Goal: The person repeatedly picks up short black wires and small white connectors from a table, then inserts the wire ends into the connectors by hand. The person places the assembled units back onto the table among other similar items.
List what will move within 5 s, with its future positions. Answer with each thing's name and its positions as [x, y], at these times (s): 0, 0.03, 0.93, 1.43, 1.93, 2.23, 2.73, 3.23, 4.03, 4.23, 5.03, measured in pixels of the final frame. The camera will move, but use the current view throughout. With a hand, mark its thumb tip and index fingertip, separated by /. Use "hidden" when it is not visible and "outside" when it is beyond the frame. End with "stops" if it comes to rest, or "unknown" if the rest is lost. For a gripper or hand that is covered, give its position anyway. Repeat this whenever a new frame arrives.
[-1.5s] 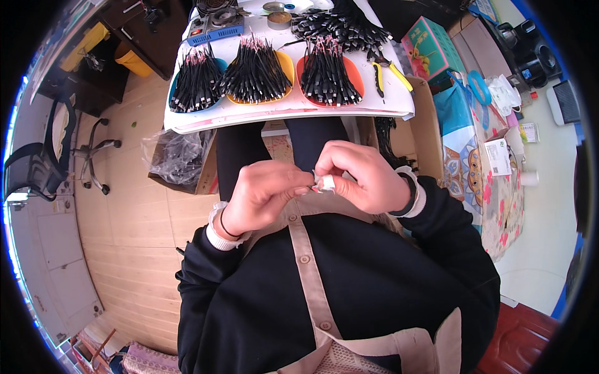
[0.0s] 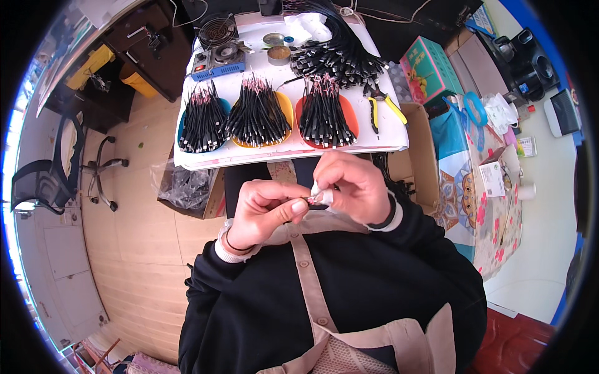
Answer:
black multi-lead cable assembly: [310, 199] [309, 198] [283, 46] [236, 172] [240, 166] [245, 162] [244, 174] [246, 168] [515, 145] [456, 128] hidden
left hand: [303, 205]/[312, 199] [302, 204]/[312, 198] [283, 51]/[282, 49] [276, 60]/[276, 58] [272, 55]/[270, 53] [228, 54]/[227, 52] [213, 60]/[211, 59] [217, 55]/[215, 53] [273, 97]/[279, 81] [225, 126]/[227, 117] [202, 116]/[197, 119]
right hand: [318, 199]/[319, 192] [319, 197]/[319, 190] [335, 138]/[327, 136] [335, 140]/[330, 138] [328, 148]/[324, 144] [323, 154]/[317, 151] [317, 158]/[313, 154] [320, 159]/[314, 155] [490, 152]/[478, 148] [444, 141]/[437, 147] [421, 153]/[419, 151]

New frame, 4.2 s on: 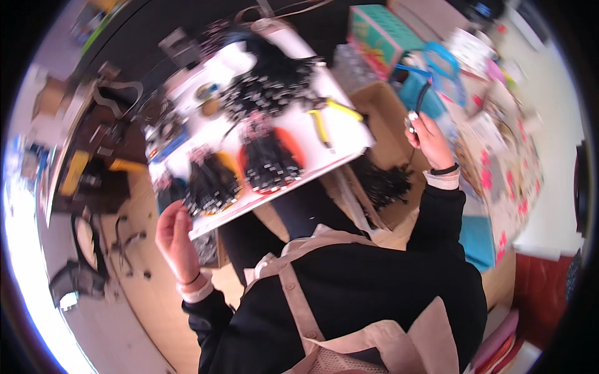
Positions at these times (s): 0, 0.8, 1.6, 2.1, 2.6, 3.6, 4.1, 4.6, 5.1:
short black wire: hidden [164, 192] [146, 201] [184, 213] [195, 230] [218, 251] [217, 254] [239, 233] [239, 202]
short black wire: hidden hidden hidden [227, 150] [217, 229] [221, 250] [219, 253] hidden hidden
left hand: [181, 211]/[180, 202] [173, 193]/[171, 197] [150, 199]/[150, 201] [181, 214]/[185, 209] [185, 221]/[186, 212] [213, 254]/[215, 249] [215, 258]/[216, 251] [238, 239]/[241, 228] [239, 209]/[244, 201]
right hand: [412, 119]/[408, 128] [400, 134]/[398, 131] [228, 159]/[231, 155] [228, 158]/[237, 155] [216, 222]/[218, 217] [219, 240]/[218, 232] [216, 243]/[212, 237] [236, 219]/[230, 218] [286, 139]/[292, 137]

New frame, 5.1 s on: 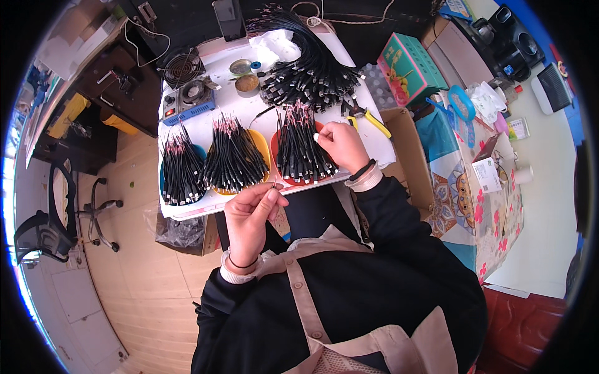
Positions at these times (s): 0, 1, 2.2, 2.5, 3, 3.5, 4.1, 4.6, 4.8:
short black wire: [273, 186] [283, 200] [282, 181] [277, 179] [276, 187] [270, 178] [221, 233] [279, 227] [274, 238]
short black wire: [314, 140] [298, 203] hidden hidden hidden hidden hidden hidden hidden
long black USB cable: hidden hidden hidden [341, 72] [334, 66] [346, 113] [274, 231] hidden hidden
left hand: [273, 193]/[278, 186] [284, 206]/[289, 192] [281, 186]/[291, 188] [276, 184]/[287, 188] [275, 191]/[285, 193] [267, 173]/[279, 174] [219, 231]/[232, 229] [268, 242]/[278, 231] [258, 228]/[274, 220]
right hand: [319, 137]/[324, 136] [304, 205]/[304, 194] [338, 67]/[346, 69] [335, 68]/[343, 70] [331, 62]/[339, 64] [340, 89]/[341, 93] [264, 212]/[262, 212] [283, 202]/[273, 197] [289, 209]/[275, 210]

